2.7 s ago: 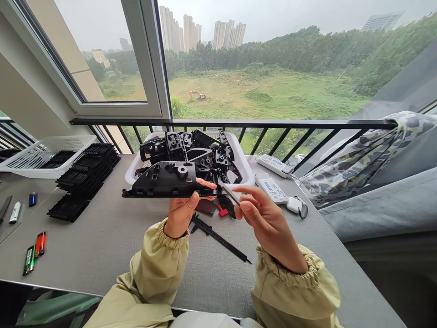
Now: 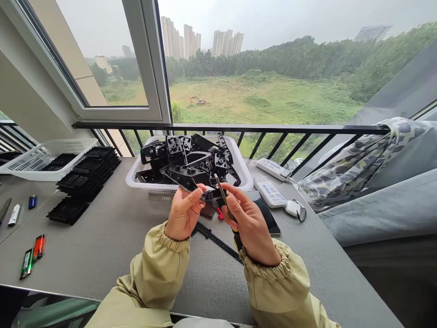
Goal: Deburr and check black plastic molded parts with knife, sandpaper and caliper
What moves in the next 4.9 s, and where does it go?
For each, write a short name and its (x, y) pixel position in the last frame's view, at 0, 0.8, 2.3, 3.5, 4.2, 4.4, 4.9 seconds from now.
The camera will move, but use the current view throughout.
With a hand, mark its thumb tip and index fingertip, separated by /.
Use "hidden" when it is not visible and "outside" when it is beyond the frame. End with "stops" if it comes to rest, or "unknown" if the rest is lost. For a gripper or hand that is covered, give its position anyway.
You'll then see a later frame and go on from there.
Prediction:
black plastic molded part: (193, 175) (185, 172) (187, 172) (194, 177) (196, 172) (193, 172) (168, 172)
knife with yellow and black handle: (229, 210) (224, 203) (228, 210) (229, 210) (225, 207) (224, 205) (221, 211)
left hand: (203, 189)/(197, 182) (203, 191)/(196, 181) (194, 188)/(194, 182) (212, 200)/(205, 184) (214, 198)/(205, 194) (200, 192)/(199, 194) (188, 195)/(193, 193)
right hand: (227, 194)/(214, 186) (221, 199)/(213, 187) (227, 201)/(216, 187) (230, 202)/(216, 192) (224, 200)/(213, 191) (225, 201)/(216, 190) (221, 206)/(218, 218)

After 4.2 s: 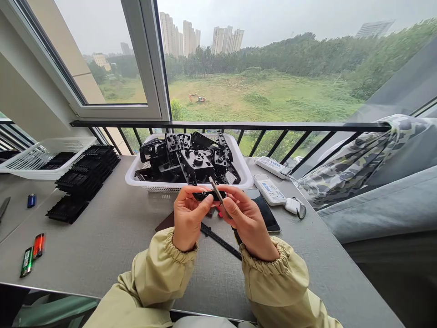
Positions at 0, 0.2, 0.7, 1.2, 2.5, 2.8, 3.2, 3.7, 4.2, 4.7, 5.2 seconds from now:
black plastic molded part: (195, 169) (192, 170) (167, 170) (152, 171) (186, 166) (186, 166) (174, 166) (175, 166) (186, 171) (198, 173) (207, 178)
knife with yellow and black handle: (225, 205) (223, 202) (221, 209) (219, 214) (230, 201) (236, 199) (229, 209) (230, 207) (235, 200) (232, 206) (235, 214)
left hand: (213, 196)/(204, 192) (199, 190)/(198, 192) (187, 193)/(192, 190) (187, 197)/(191, 193) (199, 190)/(188, 190) (197, 189)/(186, 189) (193, 188)/(184, 191) (194, 189)/(187, 190) (198, 188)/(183, 187) (211, 196)/(188, 190) (192, 187)/(188, 188)
right hand: (223, 198)/(212, 188) (224, 199)/(215, 188) (221, 203)/(218, 216) (214, 199)/(212, 216) (229, 195)/(219, 194) (230, 194)/(229, 197) (219, 206)/(215, 206) (221, 205)/(217, 204) (228, 197)/(219, 186) (223, 200)/(214, 188) (220, 209)/(209, 196)

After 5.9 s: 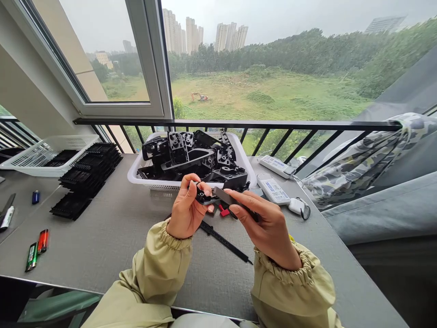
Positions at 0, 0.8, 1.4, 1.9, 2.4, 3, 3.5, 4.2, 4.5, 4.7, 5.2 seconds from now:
black plastic molded part: (224, 179) (237, 172) (230, 171) (226, 176) (226, 172) (217, 167) (215, 165) (217, 171) (216, 170) (213, 167) (213, 166)
left hand: (198, 182)/(197, 183) (206, 186)/(204, 175) (193, 182)/(202, 186) (197, 184)/(206, 186) (208, 187)/(202, 188) (202, 190)/(196, 191) (200, 196)/(199, 193) (203, 188)/(189, 190) (194, 186)/(188, 191) (195, 188)/(191, 192) (196, 189)/(191, 191)
right hand: (230, 205)/(221, 191) (243, 196)/(233, 188) (227, 200)/(221, 190) (227, 202)/(218, 188) (231, 197)/(223, 185) (226, 204)/(218, 194) (225, 206)/(216, 195) (229, 204)/(220, 195) (222, 207)/(213, 197) stops

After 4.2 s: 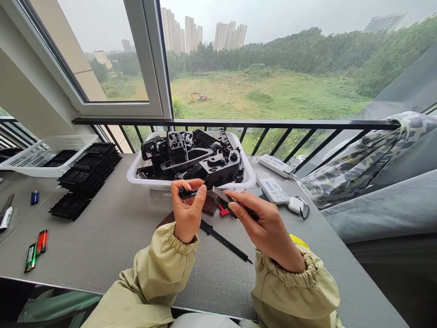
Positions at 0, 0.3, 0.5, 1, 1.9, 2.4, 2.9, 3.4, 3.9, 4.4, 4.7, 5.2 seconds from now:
knife with yellow and black handle: (240, 208) (236, 210) (235, 209) (235, 209) (234, 202) (242, 202) (241, 202) (240, 203) (231, 204) (228, 208) (232, 207) (234, 209)
left hand: (203, 187)/(189, 190) (194, 185)/(188, 191) (195, 188)/(191, 191) (196, 189)/(192, 191) (193, 184)/(189, 190) (194, 184)/(193, 186) (196, 189)/(181, 176) (197, 188)/(183, 192) (203, 187)/(170, 173) (203, 193)/(194, 180) (207, 197)/(202, 183) (208, 199)/(203, 184)
right hand: (229, 203)/(220, 194) (222, 206)/(213, 196) (223, 204)/(214, 194) (224, 204)/(214, 193) (232, 197)/(222, 189) (242, 195)/(231, 187) (240, 197)/(233, 186) (239, 199)/(231, 189) (229, 199)/(221, 190) (228, 205)/(218, 198) stops

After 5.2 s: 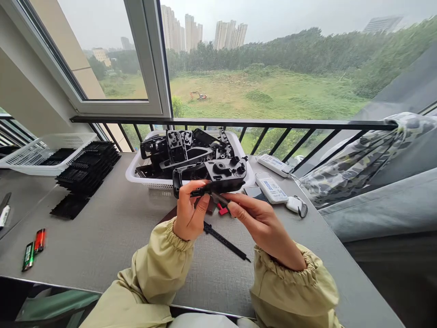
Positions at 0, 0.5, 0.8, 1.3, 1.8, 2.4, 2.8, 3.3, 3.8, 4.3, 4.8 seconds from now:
black plastic molded part: (215, 176) (211, 175) (210, 176) (210, 175) (206, 176) (190, 181) (193, 183) (195, 184) (192, 180) (195, 182) (190, 182)
knife with yellow and black handle: (232, 208) (232, 203) (235, 201) (240, 201) (237, 200) (231, 208) (232, 209) (232, 210) (231, 205) stops
left hand: (206, 198)/(201, 183) (202, 189)/(183, 180) (194, 186)/(175, 176) (192, 181)/(155, 167) (208, 188)/(206, 187) (207, 194)/(213, 189) (205, 197)/(216, 193) (208, 199)/(213, 196) (201, 191)/(202, 195) (207, 193)/(206, 187) (212, 196)/(210, 187)
right hand: (228, 203)/(218, 197) (230, 200)/(219, 193) (233, 194)/(223, 186) (240, 192)/(229, 181) (236, 193)/(225, 184) (228, 205)/(220, 202) (229, 205)/(218, 202) (230, 207)/(220, 205) (230, 199)/(219, 187) (231, 198)/(218, 184) (227, 200)/(214, 188)

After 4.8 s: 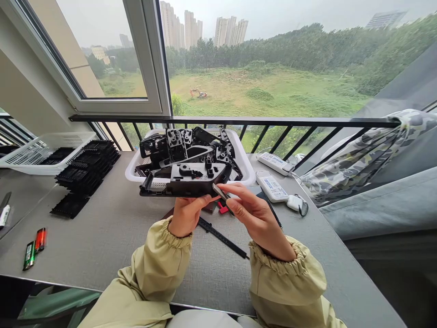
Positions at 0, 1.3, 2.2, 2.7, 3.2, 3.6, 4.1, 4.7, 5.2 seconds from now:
black plastic molded part: (189, 180) (186, 179) (194, 173) (196, 169) (188, 171) (179, 172) (190, 169) (195, 166) (192, 167)
knife with yellow and black handle: (231, 202) (235, 209) (227, 201) (222, 202) (233, 199) (232, 201) (236, 198) (215, 213) (223, 206)
left hand: (212, 194)/(209, 185) (202, 193)/(199, 190) (211, 186)/(205, 178) (207, 185)/(201, 185) (193, 181)/(197, 179) (200, 183)/(203, 182) (200, 183)/(201, 179) (199, 182)/(197, 181) (196, 183)/(192, 175)
right hand: (227, 199)/(214, 186) (228, 206)/(219, 201) (223, 200)/(212, 186) (219, 200)/(208, 186) (223, 198)/(215, 185) (221, 200)/(213, 185) (224, 197)/(215, 183) (213, 211)/(202, 184) (220, 196)/(212, 202)

